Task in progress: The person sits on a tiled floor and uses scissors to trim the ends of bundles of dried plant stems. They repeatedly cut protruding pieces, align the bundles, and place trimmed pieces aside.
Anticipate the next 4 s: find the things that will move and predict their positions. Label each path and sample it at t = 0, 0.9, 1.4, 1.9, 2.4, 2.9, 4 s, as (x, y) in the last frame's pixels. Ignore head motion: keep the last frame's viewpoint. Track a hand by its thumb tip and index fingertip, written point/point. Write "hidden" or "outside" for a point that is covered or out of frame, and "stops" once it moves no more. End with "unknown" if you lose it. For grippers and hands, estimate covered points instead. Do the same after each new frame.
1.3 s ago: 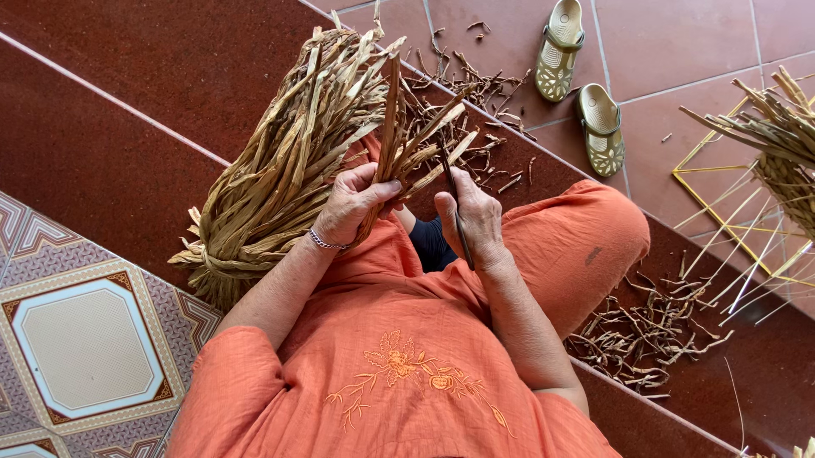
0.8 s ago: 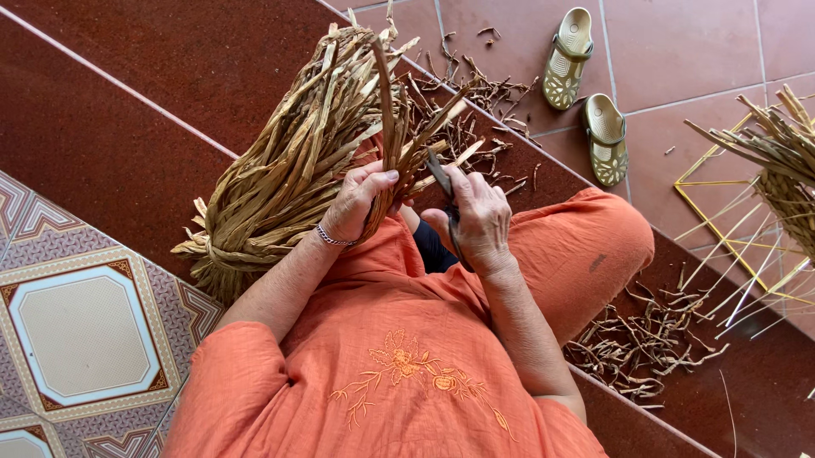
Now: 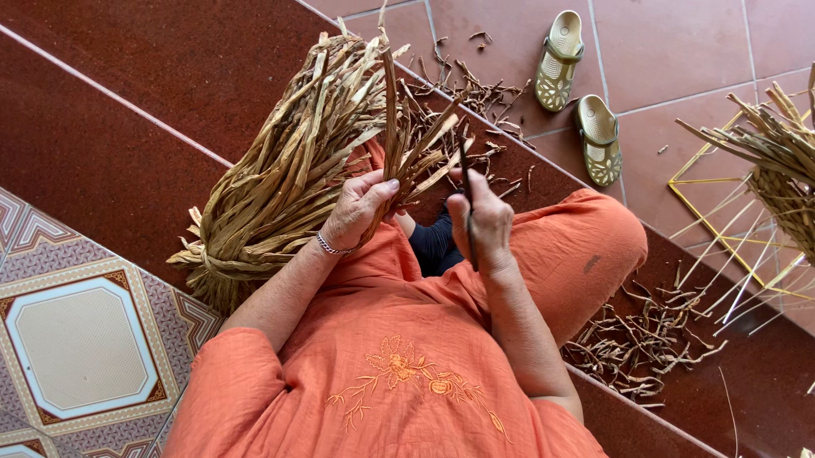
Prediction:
dark metal scissors: (466, 184) (498, 170) (502, 177) (531, 188) (444, 171) (395, 151) (438, 158)
tied bundle of dried stems: (293, 172) (291, 167) (292, 167) (286, 187) (309, 189) (290, 188) (297, 176)
left hand: (393, 183)/(409, 184) (404, 189)/(412, 196) (402, 192)/(409, 198) (363, 144)/(366, 142) (333, 90)/(332, 92) (353, 128)/(354, 126) (381, 179)/(372, 181)
right hand: (454, 196)/(458, 171) (498, 186)/(476, 163) (514, 190)/(484, 172) (539, 205)/(510, 165) (438, 186)/(430, 156) (376, 153)/(387, 128) (443, 163)/(419, 165)

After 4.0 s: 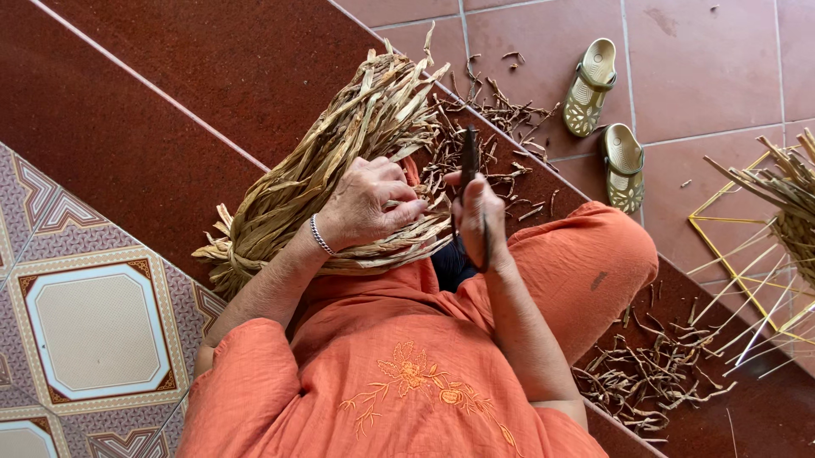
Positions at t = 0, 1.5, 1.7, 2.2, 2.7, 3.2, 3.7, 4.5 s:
dark metal scissors: (470, 178) (481, 160) (467, 164) (450, 163) (466, 159) (468, 159) (490, 163) (438, 177)
tied bundle of dried stems: (331, 184) (337, 190) (340, 186) (342, 186) (342, 187) (344, 187) (359, 187) (359, 195)
left hand: (413, 195)/(404, 196) (410, 132)/(398, 129) (407, 115)/(397, 116) (416, 130)/(408, 132) (412, 131)/(403, 134) (384, 135)/(350, 84) (363, 128)/(364, 117) (379, 140)/(393, 132)
right hand: (477, 185)/(449, 182) (479, 168)/(462, 164) (462, 167)/(454, 163) (446, 167)/(441, 160) (465, 165)/(448, 161) (471, 164)/(447, 158) (497, 174)/(469, 155) (410, 189)/(446, 159)

